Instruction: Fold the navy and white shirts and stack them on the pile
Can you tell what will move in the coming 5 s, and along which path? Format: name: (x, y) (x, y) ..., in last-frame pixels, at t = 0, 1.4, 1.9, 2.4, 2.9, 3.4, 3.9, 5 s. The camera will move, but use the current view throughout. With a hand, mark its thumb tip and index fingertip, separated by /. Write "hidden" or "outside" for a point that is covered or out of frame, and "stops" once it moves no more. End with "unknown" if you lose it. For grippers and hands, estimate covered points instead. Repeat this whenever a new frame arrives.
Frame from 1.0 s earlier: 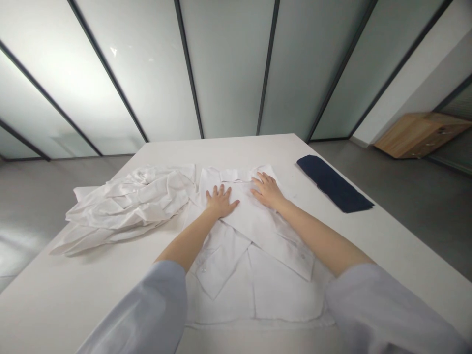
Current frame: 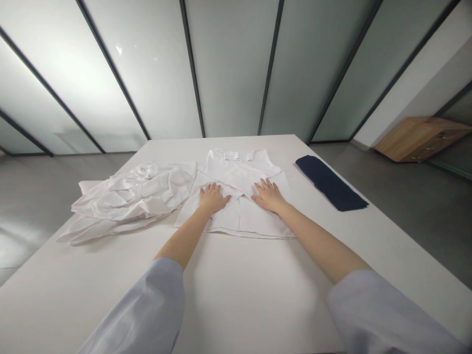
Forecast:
white shirt: (240, 192) (240, 192) (241, 189) (240, 187) (241, 185) (241, 184) (242, 180) (248, 198)
left hand: (230, 196)/(221, 187) (221, 215)/(220, 209) (223, 214)/(222, 209) (221, 218)/(228, 213) (212, 213)/(220, 209) (204, 210)/(213, 201) (198, 206)/(205, 201) (221, 188)/(217, 176)
right hand: (252, 196)/(254, 184) (256, 221)/(259, 223) (257, 225)/(255, 224) (260, 224)/(255, 217) (275, 211)/(264, 206) (280, 207)/(274, 202) (292, 207)/(282, 203) (272, 180)/(271, 170)

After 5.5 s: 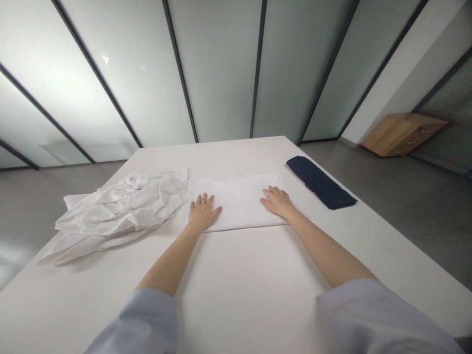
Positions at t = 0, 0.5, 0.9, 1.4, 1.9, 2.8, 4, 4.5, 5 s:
white shirt: (239, 203) (241, 203) (238, 195) (239, 206) (236, 212) stops
left hand: (220, 208)/(211, 197) (222, 212)/(223, 202) (221, 208)/(218, 199) (239, 225)/(236, 225) (221, 209)/(221, 201) (212, 199)/(209, 195) (212, 203)/(213, 195) (214, 205)/(216, 201) (212, 191)/(212, 189)
right hand: (261, 200)/(262, 191) (255, 203)/(251, 197) (240, 220)/(235, 215) (253, 202)/(249, 198) (251, 207)/(248, 201) (260, 195)/(260, 195) (260, 202)/(253, 191) (260, 202)/(252, 194) (266, 186)/(261, 187)

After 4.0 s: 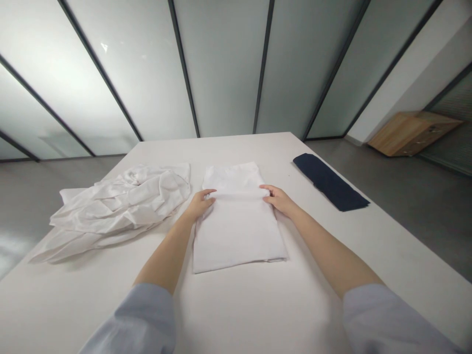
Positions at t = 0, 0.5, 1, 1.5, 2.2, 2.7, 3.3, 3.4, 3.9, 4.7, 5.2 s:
white shirt: (237, 214) (238, 212) (241, 213) (236, 146) (232, 189) (232, 191) (233, 192) (233, 192) (236, 193) (236, 197) (235, 197)
left hand: (215, 200)/(216, 192) (216, 202)/(218, 198) (215, 188)/(214, 186) (208, 162)/(210, 153) (207, 210)/(214, 199) (202, 209)/(210, 198) (208, 200)/(207, 200) (212, 206)/(209, 198) (208, 207)/(216, 203) (206, 193)/(207, 200) (204, 196)/(199, 187)
right hand: (264, 200)/(258, 188) (264, 200)/(256, 192) (272, 184)/(267, 185) (273, 160)/(267, 152) (263, 205)/(254, 199) (261, 208)/(253, 199) (263, 193)/(263, 198) (264, 192)/(264, 198) (263, 204)/(258, 200) (265, 189)/(269, 198) (264, 189)/(265, 188)

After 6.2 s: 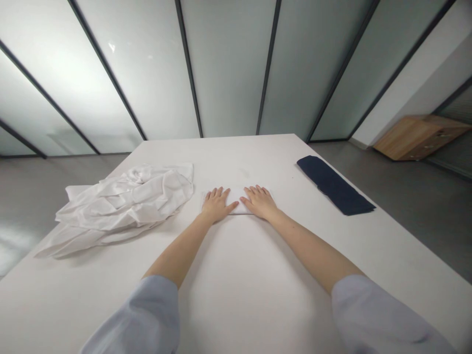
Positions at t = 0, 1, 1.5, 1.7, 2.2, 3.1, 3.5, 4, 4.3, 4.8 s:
white shirt: (237, 202) (235, 201) (241, 201) (252, 201) (306, 199) (330, 188) (340, 183) stops
left hand: (237, 202)/(228, 189) (197, 189)/(203, 189) (197, 188)/(204, 191) (197, 188)/(205, 191) (195, 187)/(204, 192) (206, 196)/(205, 194) (209, 198)/(208, 196) (212, 202)/(211, 198) stops
right hand: (241, 198)/(244, 189) (241, 202)/(242, 194) (246, 198)/(245, 195) (256, 196)/(256, 193) (308, 184)/(313, 192) unknown

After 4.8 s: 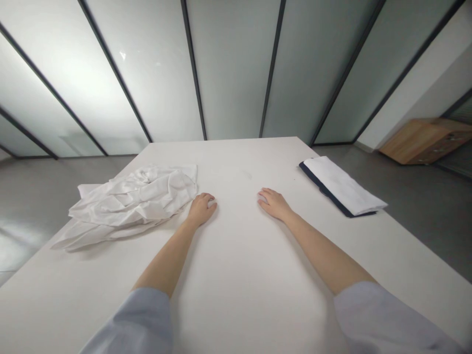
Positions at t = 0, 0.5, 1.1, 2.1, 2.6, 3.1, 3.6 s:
white shirt: (142, 195) (142, 195) (147, 195) (250, 198) (252, 198) (250, 212) (256, 216)
left hand: (214, 204)/(215, 201) (211, 198)/(208, 183) (166, 181)/(166, 181) (236, 205)/(237, 196) (250, 212)/(238, 207) (242, 198)/(234, 199) (237, 198)/(232, 188)
right hand: (259, 201)/(257, 195) (259, 200)/(257, 194) (259, 200)/(256, 194) (266, 193)/(266, 189) (264, 197)/(269, 199) (237, 231)/(237, 224) (268, 200)/(268, 192)

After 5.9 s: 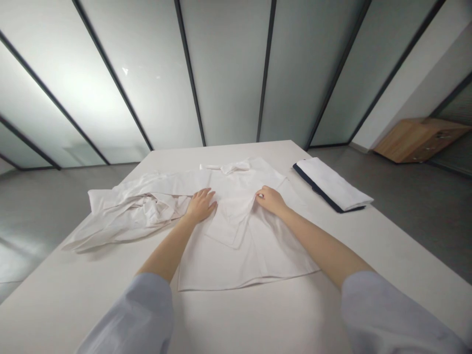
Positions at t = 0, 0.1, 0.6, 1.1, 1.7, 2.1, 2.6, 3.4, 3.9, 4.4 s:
white shirt: (242, 221) (242, 222) (243, 223) (243, 235) (239, 233) (242, 233) stops
left hand: (215, 203)/(215, 192) (218, 205)/(217, 196) (223, 210)/(213, 195) (214, 218)/(212, 202) (227, 169)/(226, 165) (230, 199)/(225, 189) (212, 193)/(202, 182) (218, 202)/(213, 193) stops
right hand: (258, 195)/(255, 197) (278, 181)/(273, 181) (271, 197)/(267, 191) (264, 205)/(265, 202) (243, 163)/(243, 165) (250, 197)/(251, 189) (264, 200)/(268, 191) stops

